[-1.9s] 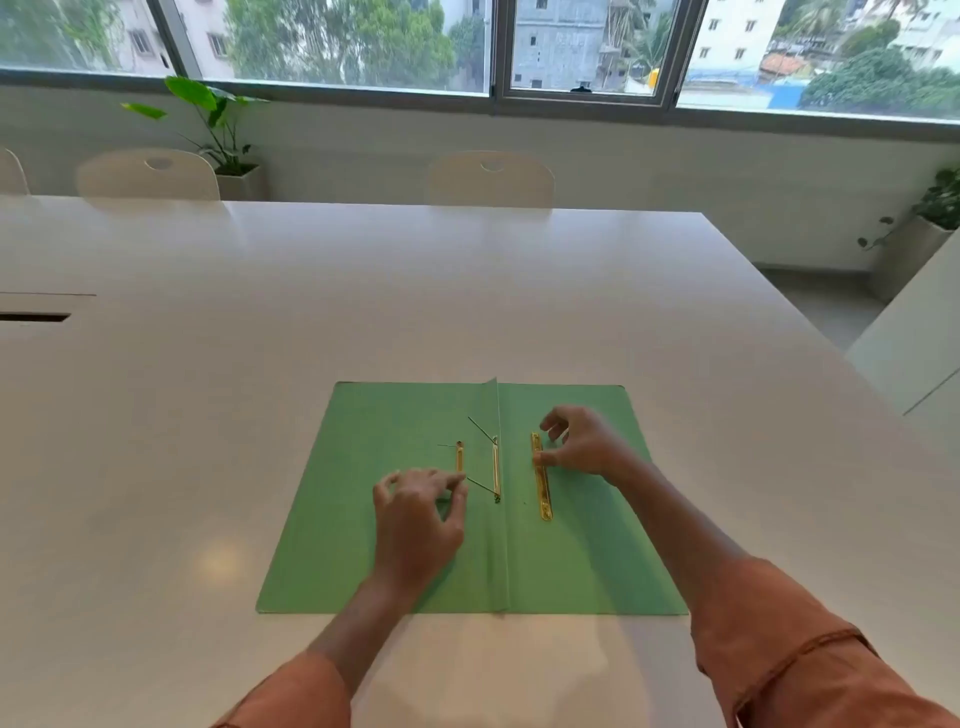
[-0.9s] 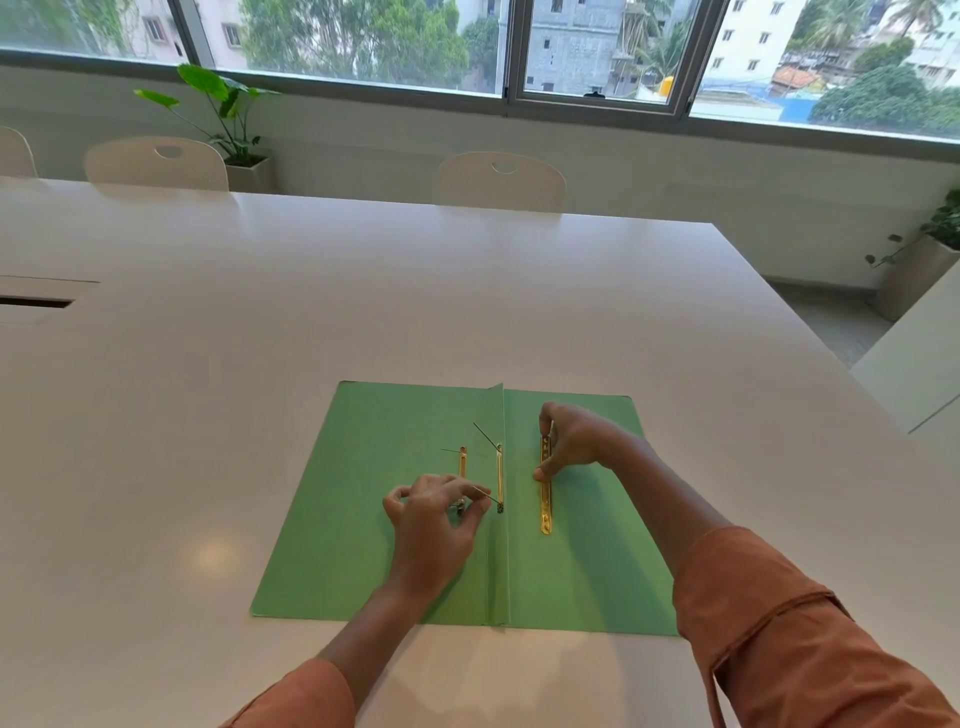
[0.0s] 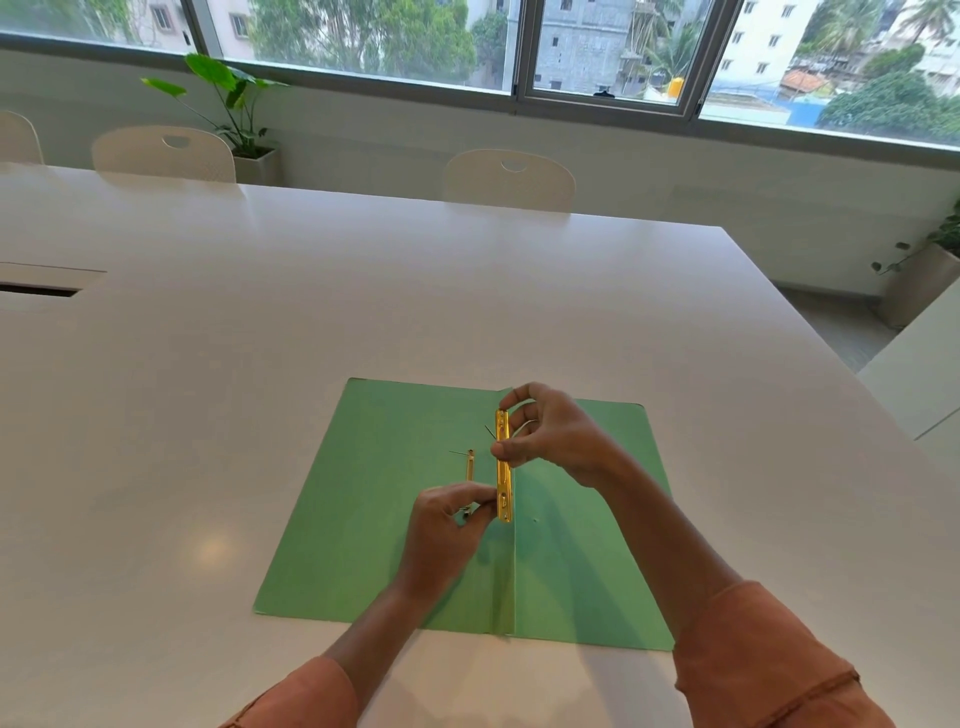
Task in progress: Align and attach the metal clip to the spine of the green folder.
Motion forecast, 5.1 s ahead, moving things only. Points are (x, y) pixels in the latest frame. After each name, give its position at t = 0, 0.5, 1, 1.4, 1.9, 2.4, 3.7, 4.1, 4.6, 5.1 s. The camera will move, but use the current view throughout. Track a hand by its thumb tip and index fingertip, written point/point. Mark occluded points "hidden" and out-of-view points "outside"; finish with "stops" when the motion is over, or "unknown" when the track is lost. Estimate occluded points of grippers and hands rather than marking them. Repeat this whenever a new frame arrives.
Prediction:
gold metal clip bar: (504, 465) (501, 469) (503, 469) (506, 466) (500, 474) (510, 486) stops
left hand: (497, 505)/(505, 494) (483, 501)/(495, 484) (494, 443)/(497, 429) (499, 445)/(503, 432) (493, 456)/(492, 433) (494, 491)/(495, 459) (514, 523)/(509, 459) stops
right hand: (498, 455)/(508, 411) (498, 460)/(512, 416) (498, 463)/(507, 420) (497, 461)/(506, 419) (491, 464)/(505, 430) (502, 475)/(516, 443) (505, 446)/(508, 442) (520, 454)/(529, 451) (514, 449)/(523, 443) (514, 449)/(522, 444)

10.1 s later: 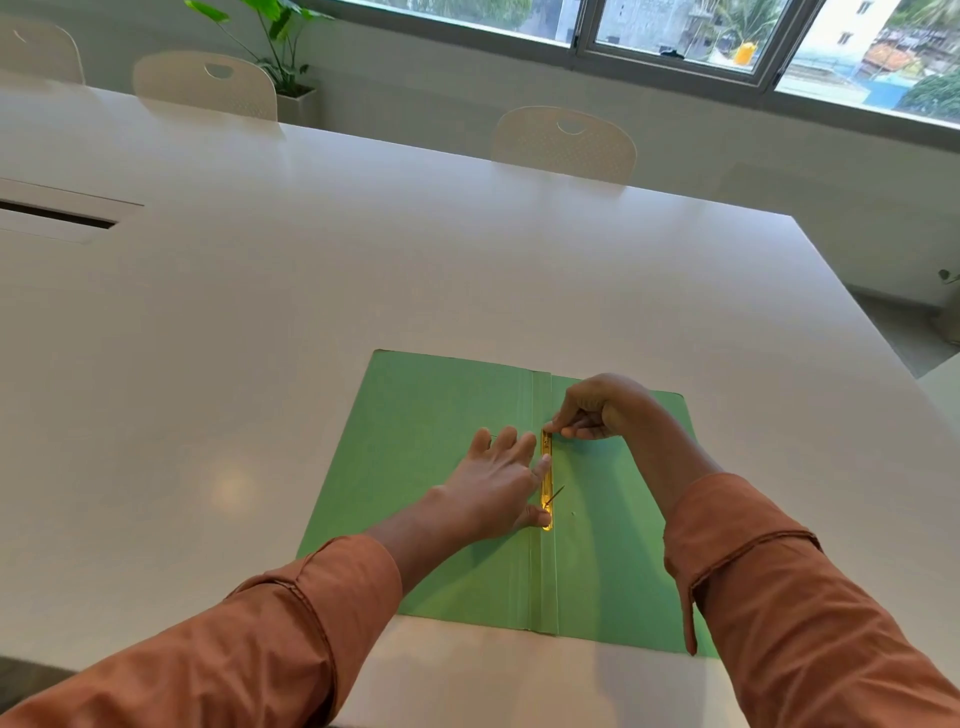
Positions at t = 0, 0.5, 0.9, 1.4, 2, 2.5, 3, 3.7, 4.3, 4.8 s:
left hand: (547, 517)/(545, 445) (548, 515)/(545, 448) (548, 515)/(551, 448) (550, 515)/(549, 450) (543, 492)/(551, 457) (553, 483)/(540, 476) (555, 480)/(523, 479) (553, 481)/(525, 479) (555, 482)/(536, 472) (553, 484)/(551, 454)
right hand: (553, 434)/(554, 433) (560, 436)/(556, 435) (570, 436)/(564, 438) (558, 438)/(569, 433) (563, 418)/(570, 427) (566, 521)/(554, 517) (565, 542)/(550, 544) (547, 549)/(535, 540) (555, 557)/(550, 547) (547, 548)/(553, 546)

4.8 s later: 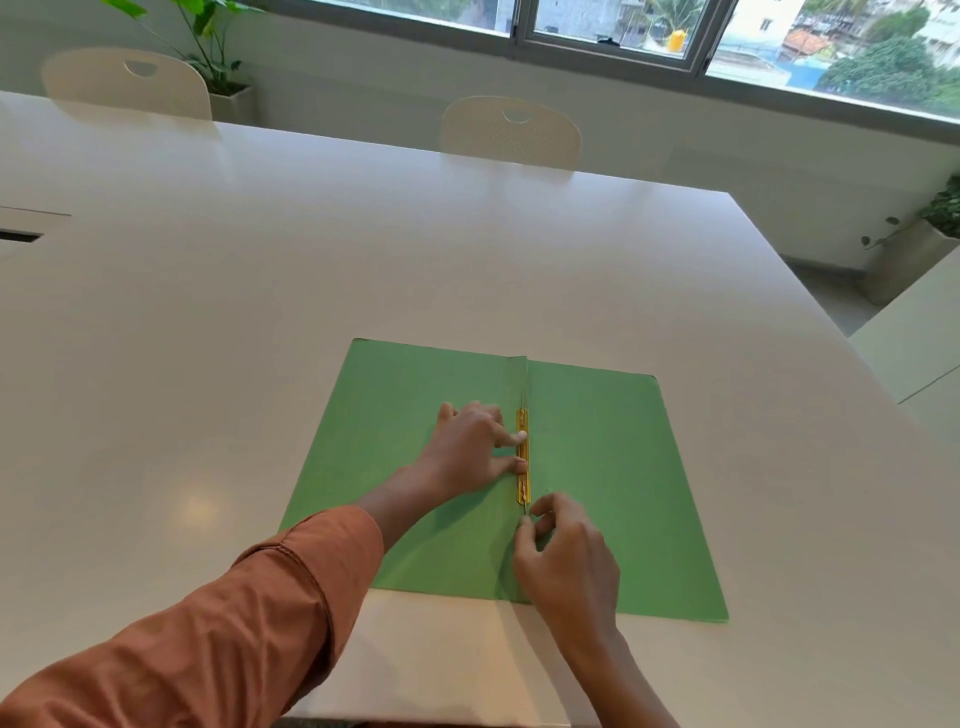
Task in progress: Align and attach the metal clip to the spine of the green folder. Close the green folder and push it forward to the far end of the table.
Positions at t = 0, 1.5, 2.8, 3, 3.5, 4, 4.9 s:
green folder: (509, 471) (523, 467) (609, 485) (606, 485) (595, 445) (423, 308) (352, 324)
left hand: (527, 460)/(523, 433) (373, 258)/(383, 287) (553, 462)/(524, 428) (549, 462)/(534, 447) (531, 443)/(508, 392) (356, 312)/(339, 279) (305, 327)/(281, 303)
right hand: (526, 521)/(531, 518) (582, 520)/(571, 509) (672, 534)/(703, 489) (665, 540)/(706, 491) (660, 501)/(706, 457) (502, 375)/(499, 321) (389, 365)/(410, 343)

